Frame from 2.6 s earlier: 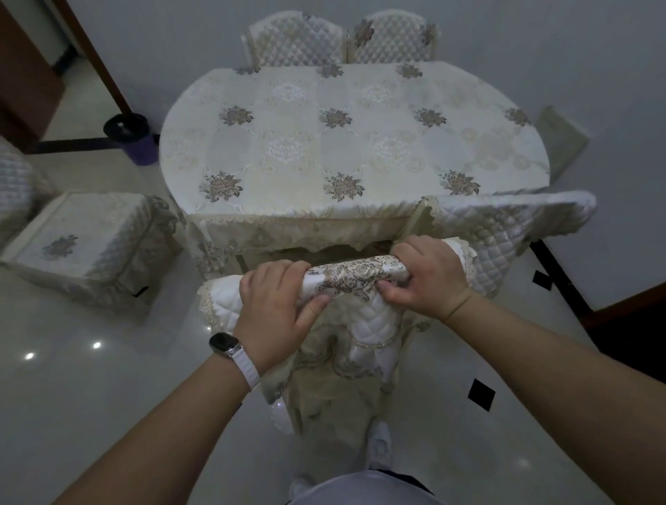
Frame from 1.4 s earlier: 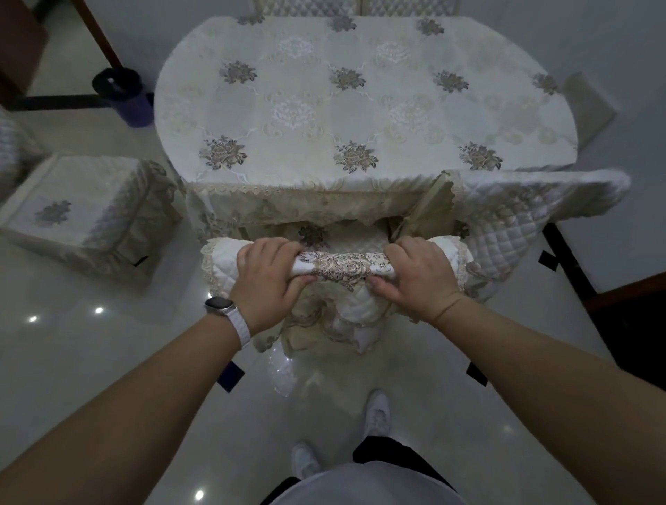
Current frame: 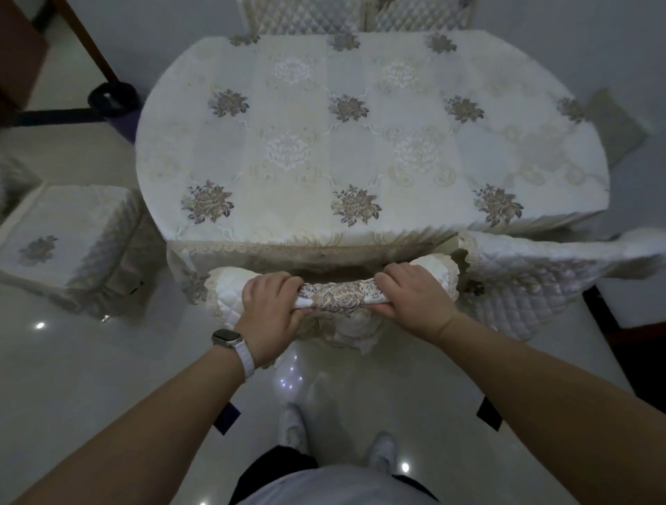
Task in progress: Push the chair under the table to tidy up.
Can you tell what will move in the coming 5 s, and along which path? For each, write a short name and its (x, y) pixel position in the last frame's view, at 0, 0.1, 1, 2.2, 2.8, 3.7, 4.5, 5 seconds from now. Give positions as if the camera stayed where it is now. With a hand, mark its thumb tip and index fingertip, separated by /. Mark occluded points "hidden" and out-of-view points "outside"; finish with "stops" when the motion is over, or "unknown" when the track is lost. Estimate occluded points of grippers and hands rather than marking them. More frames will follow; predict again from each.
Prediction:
chair with white quilted cover: (338, 310) (339, 298) (346, 291) (331, 297) stops
chair with white quilted cover: (541, 276) (541, 276) (541, 276) (516, 287) (493, 283) (486, 287) (506, 271) (506, 271)
left hand: (307, 308)/(298, 289) (307, 294)/(300, 275) (343, 285)/(332, 265) (555, 266)/(556, 237) (570, 258)/(532, 247) (585, 260)/(548, 251) (546, 277)/(525, 249) (315, 435)/(288, 398)
right hand: (367, 297)/(386, 283) (369, 284)/(386, 270) (385, 282)/(391, 261) (597, 267)/(600, 240) (606, 257)/(602, 244) (616, 259)/(614, 247) (578, 271)/(561, 247) (360, 393)/(342, 347)

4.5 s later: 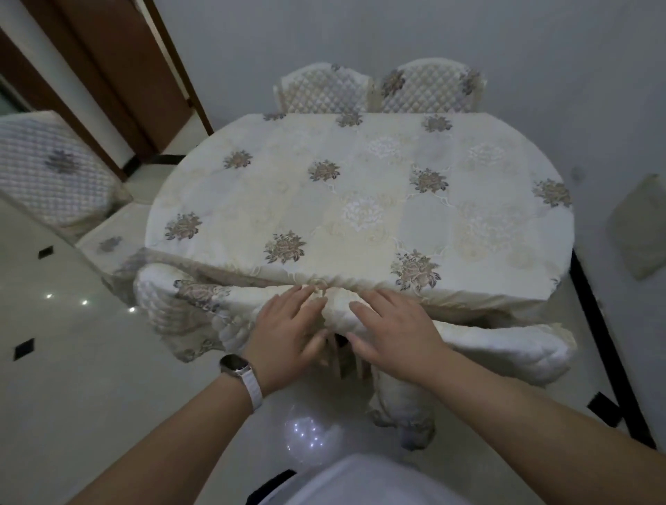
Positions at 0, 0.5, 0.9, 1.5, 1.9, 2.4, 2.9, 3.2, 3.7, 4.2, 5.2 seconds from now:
left hand: (323, 332)/(321, 303) (60, 388)/(63, 357) outside outside outside outside outside outside outside outside outside/(2, 84)
right hand: (353, 334)/(360, 310) (91, 365)/(109, 332) outside outside outside outside outside outside outside outside outside/(13, 95)

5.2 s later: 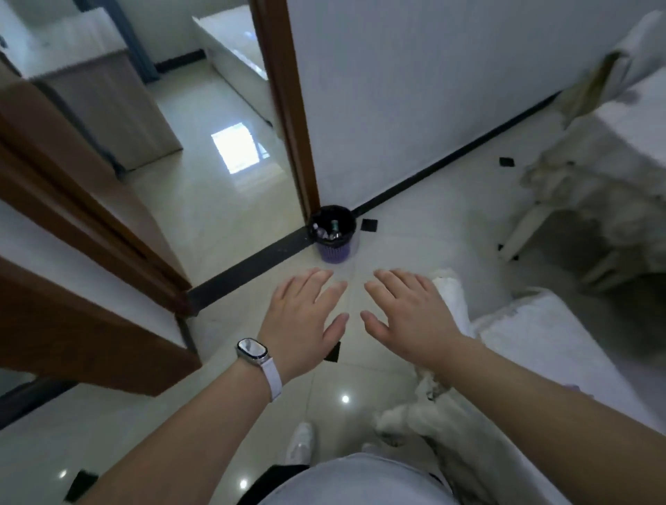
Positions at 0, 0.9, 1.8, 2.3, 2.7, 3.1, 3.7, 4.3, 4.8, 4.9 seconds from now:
chair with white quilted cover: (489, 401) (480, 405) (487, 396) (583, 387) (598, 367) (613, 364) (652, 363) (651, 337) stops
left hand: (341, 315)/(337, 286) (453, 379)/(464, 355) (520, 375)/(519, 351) outside outside outside outside outside outside outside
right hand: (369, 314)/(376, 291) outside (575, 445)/(599, 455) outside outside outside outside outside outside outside

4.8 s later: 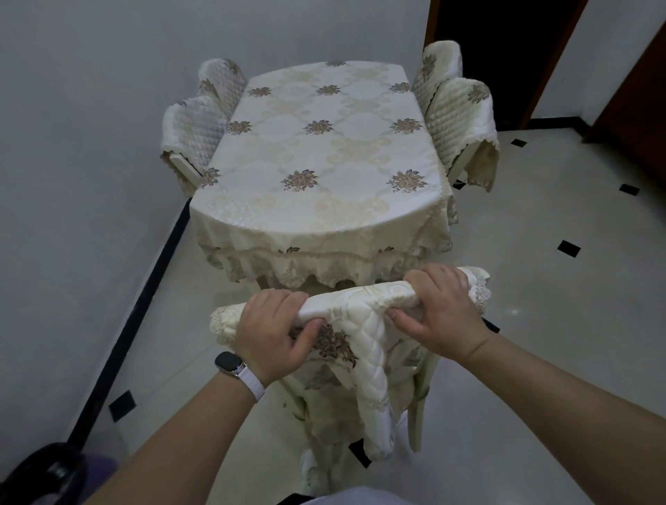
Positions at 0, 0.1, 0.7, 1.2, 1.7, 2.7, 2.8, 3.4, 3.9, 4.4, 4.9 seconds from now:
chair with white quilted cover: (359, 349) (356, 347) (317, 356) (324, 375) (291, 344) (296, 308) (296, 306) (280, 309) (279, 326) (275, 343) (279, 332)
left hand: (318, 312)/(305, 301) (317, 307)/(304, 299) (276, 325)/(268, 309) (286, 351)/(277, 339) (250, 310)/(243, 297) (267, 286)/(260, 280) (267, 288)/(261, 281) (247, 298)/(245, 284) (246, 312)/(244, 294) (236, 324)/(239, 302) (239, 315)/(240, 296)
right hand: (391, 307)/(410, 289) (389, 306)/(407, 288) (354, 336)/(375, 319) (364, 355)/(383, 335) (328, 324)/(346, 306) (330, 294)/(349, 284) (329, 295)/(347, 284) (309, 305)/(325, 296) (307, 317)/(322, 303) (308, 327)/(319, 311) (316, 317)/(321, 299)

